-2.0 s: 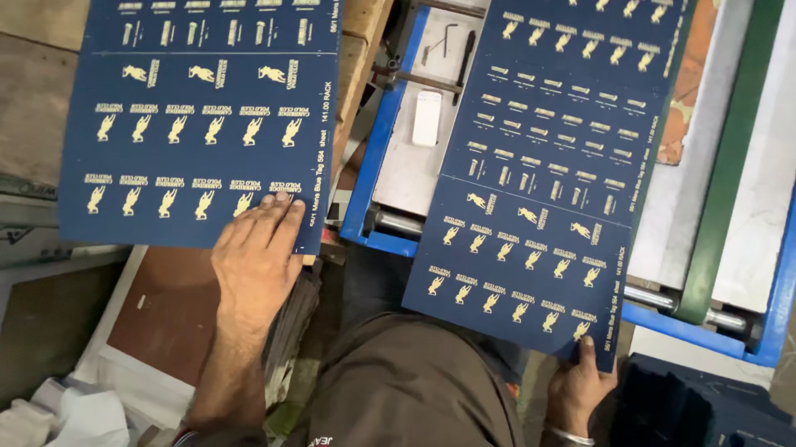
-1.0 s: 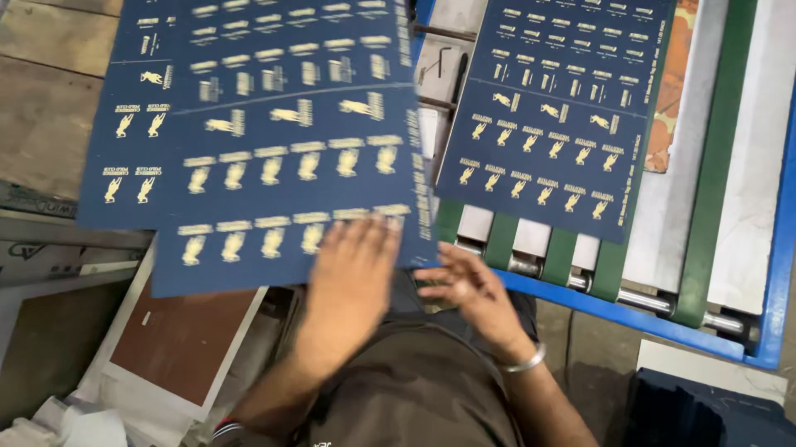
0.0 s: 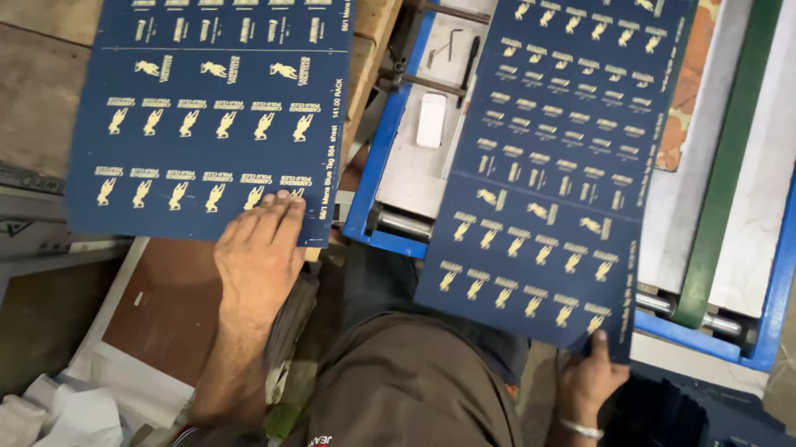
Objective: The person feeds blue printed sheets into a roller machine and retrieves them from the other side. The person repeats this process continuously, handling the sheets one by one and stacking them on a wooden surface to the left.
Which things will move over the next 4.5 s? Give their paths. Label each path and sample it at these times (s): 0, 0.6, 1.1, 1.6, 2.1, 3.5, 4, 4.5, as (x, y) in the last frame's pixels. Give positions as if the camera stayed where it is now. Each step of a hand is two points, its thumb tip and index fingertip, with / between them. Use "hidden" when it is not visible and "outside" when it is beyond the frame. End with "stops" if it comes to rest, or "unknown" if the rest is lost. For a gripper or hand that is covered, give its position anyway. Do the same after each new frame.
blue printed sheet: (547, 192) (555, 160) (590, 90) (590, 90) (590, 90) hidden hidden hidden
blue printed sheet: (214, 87) (214, 87) (271, 102) (455, 122) (554, 176) (614, 60) stops
blue printed sheet: hidden hidden (197, 78) (197, 78) (197, 78) (308, 102) (472, 129) (570, 200)
left hand: (296, 234)/(298, 197) (298, 244)/(300, 203) (344, 251)/(352, 221) (336, 247)/(313, 194) (297, 231)/(301, 193) (378, 270)/(385, 234) (320, 236)/(292, 184) (313, 226)/(316, 182)
right hand: (598, 332)/(608, 320) (598, 278)/(600, 270) (481, 271)/(470, 245) (564, 247)/(576, 227) (604, 303)/(617, 293) (439, 279)/(429, 241) (589, 251)/(589, 245) (613, 334)/(625, 323)

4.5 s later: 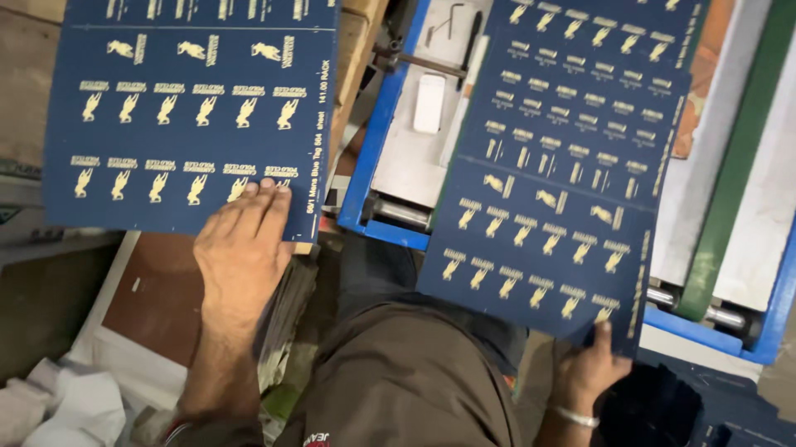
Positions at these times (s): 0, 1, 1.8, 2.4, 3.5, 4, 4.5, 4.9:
blue printed sheet: (553, 186) (541, 73) (541, 73) (541, 73) hidden hidden hidden hidden
blue printed sheet: (193, 81) (171, 95) (535, 117) (522, 168) outside outside outside hidden
blue printed sheet: hidden hidden (166, 95) (166, 95) (309, 109) (538, 137) (511, 170) (531, 119)
left hand: (286, 231)/(284, 187) (245, 236)/(243, 198) (291, 224)/(267, 180) (276, 238)/(268, 201) (414, 295)/(403, 236) (305, 210)/(281, 176) (305, 215)/(285, 201) (286, 237)/(273, 198)
right hand: (602, 320)/(614, 308) (498, 241)/(487, 226) (612, 248)/(625, 238) (589, 296)/(600, 283) (461, 231)/(461, 205) (610, 258)/(618, 252) (572, 299)/(584, 287) (589, 239)/(600, 227)

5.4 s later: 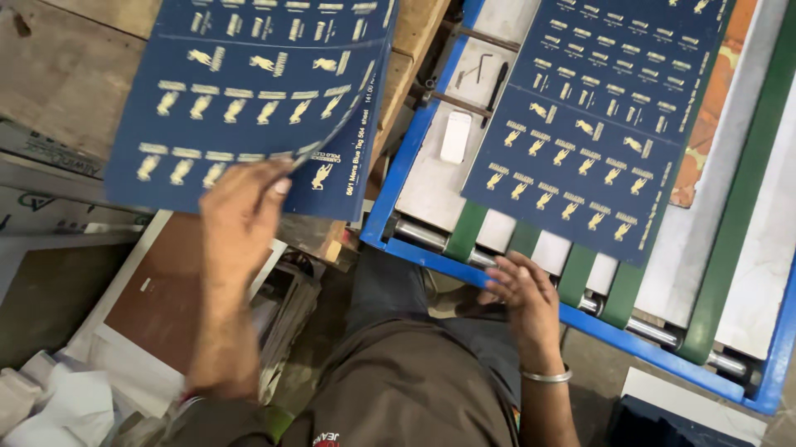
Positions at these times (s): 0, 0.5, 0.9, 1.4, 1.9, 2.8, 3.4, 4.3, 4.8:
blue printed sheet: (255, 81) (444, 133) (589, 185) (578, 187) (619, 25) (619, 25) (619, 25) hidden hidden
blue printed sheet: hidden (237, 88) (237, 88) (237, 88) (237, 88) (349, 65) (576, 185) (608, 85) (608, 85)
blue printed sheet: hidden hidden hidden hidden hidden (197, 59) (197, 59) (251, 50) (400, 89)
left hand: (286, 190)/(288, 166) (402, 266)/(389, 212) (335, 214)/(336, 175) (341, 225)/(344, 183) (343, 243)/(349, 192) (422, 331)/(429, 270) (318, 213)/(318, 182) (291, 212)/(301, 188) (429, 287)/(431, 235)
right hand: (524, 269)/(511, 254) (554, 262)/(563, 243) (642, 312)/(650, 305) (618, 319)/(625, 314) (572, 271)/(562, 261) (515, 247)/(504, 251) (628, 323)/(637, 315) (567, 254)/(560, 248) (497, 237)/(497, 223)

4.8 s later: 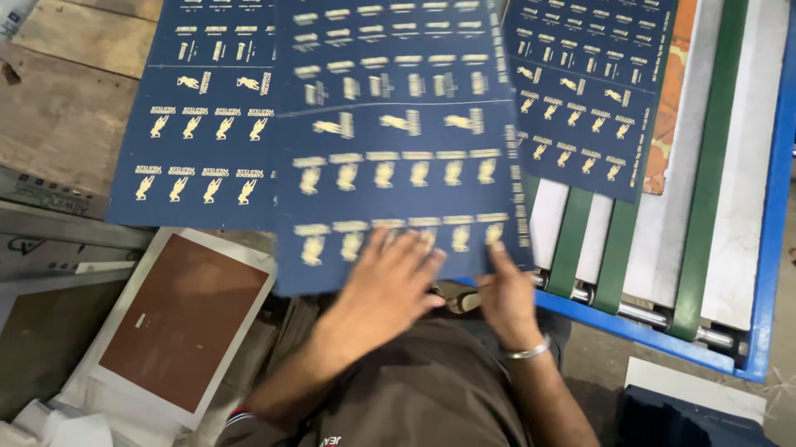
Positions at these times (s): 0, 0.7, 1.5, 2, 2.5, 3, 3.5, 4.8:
blue printed sheet: (398, 118) (551, 194) (572, 135) (568, 45) (568, 45) (568, 45) (568, 45) hidden
blue printed sheet: (205, 99) (205, 99) (205, 99) (335, 114) (524, 130) (542, 195) (566, 149) (598, 30)
blue printed sheet: hidden hidden hidden (250, 102) (250, 102) (250, 102) (250, 102) (570, 149)
left hand: (438, 299)/(435, 249) (318, 241)/(320, 208) (319, 268)/(321, 234) (417, 272)/(420, 233) (324, 240)/(312, 200) (323, 246)/(323, 200) (324, 248)/(329, 205) (320, 237)/(320, 198)
right hand: (496, 245)/(494, 232) (601, 317)/(611, 308) (594, 255)/(592, 256) (450, 278)/(432, 255) (610, 253)/(624, 241) (594, 324)/(606, 314) (607, 258)/(614, 254) (631, 267)/(639, 259)

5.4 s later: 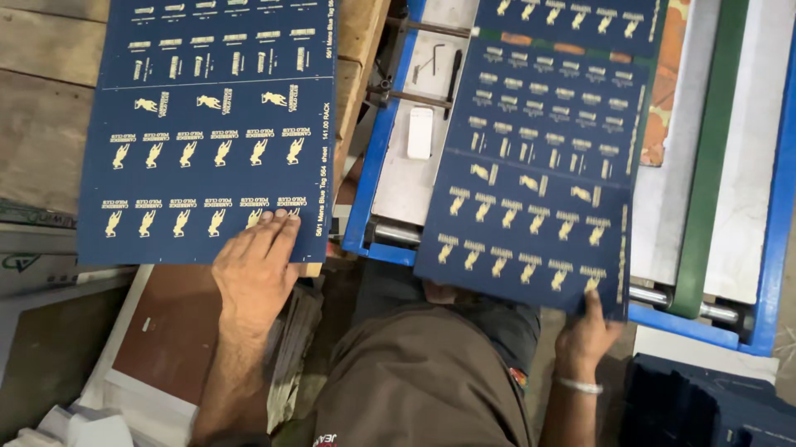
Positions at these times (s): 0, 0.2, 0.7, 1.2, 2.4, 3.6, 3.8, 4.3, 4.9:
blue printed sheet: (535, 171) (542, 146) (551, 75) (551, 75) (551, 75) hidden hidden hidden hidden
blue printed sheet: (211, 99) (211, 99) (208, 100) (338, 117) (541, 134) (542, 6) (542, 6) (542, 6) hidden
blue printed sheet: hidden hidden hidden (140, 108) (140, 108) (493, 123) (532, 148) (520, 162) (544, 73)
left hand: (291, 253)/(294, 216) (288, 255)/(294, 218) (258, 252)/(265, 212) (422, 302)/(411, 244) (293, 246)/(295, 211) (311, 232)/(298, 193) (306, 226)/(296, 197) (306, 244)/(297, 205) (263, 244)/(268, 204)
right hand: (593, 291)/(605, 282) (597, 252)/(605, 245) (536, 241)/(524, 232) (447, 260)/(447, 230) (600, 245)/(606, 242) (604, 237)/(617, 223) (613, 264)/(625, 255) (588, 286)/(597, 276) (549, 247)/(538, 239)

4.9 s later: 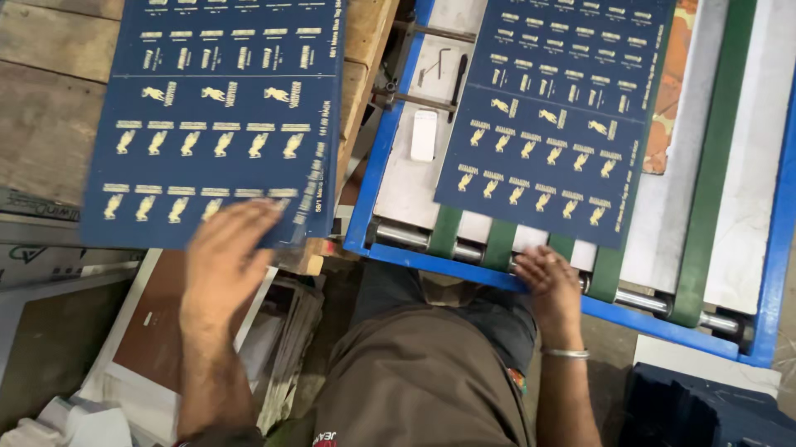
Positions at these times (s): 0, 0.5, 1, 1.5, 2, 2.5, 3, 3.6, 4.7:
blue printed sheet: (214, 93) (314, 122) (541, 136) (531, 186) (546, 123) (567, 32) (567, 32) (567, 32) hidden
blue printed sheet: hidden (209, 96) (209, 96) (209, 96) (209, 96) (305, 119) (510, 124) (535, 188) (519, 79)
blue printed sheet: hidden hidden hidden hidden hidden (212, 96) (212, 96) (212, 96) (249, 142)
left hand: (269, 244)/(274, 206) (432, 291)/(427, 244) (299, 237)/(287, 192) (294, 247)/(295, 205) (284, 254)/(285, 208) (413, 274)/(413, 229) (312, 235)/(296, 185) (305, 242)/(304, 203) (257, 196)/(271, 204)
right hand: (551, 257)/(540, 249) (450, 242)/(441, 228) (620, 259)/(629, 247) (597, 316)/(607, 302) (594, 238)/(592, 234) (439, 262)/(430, 231) (599, 248)/(609, 236) (596, 317)/(608, 304) (481, 241)/(468, 227)

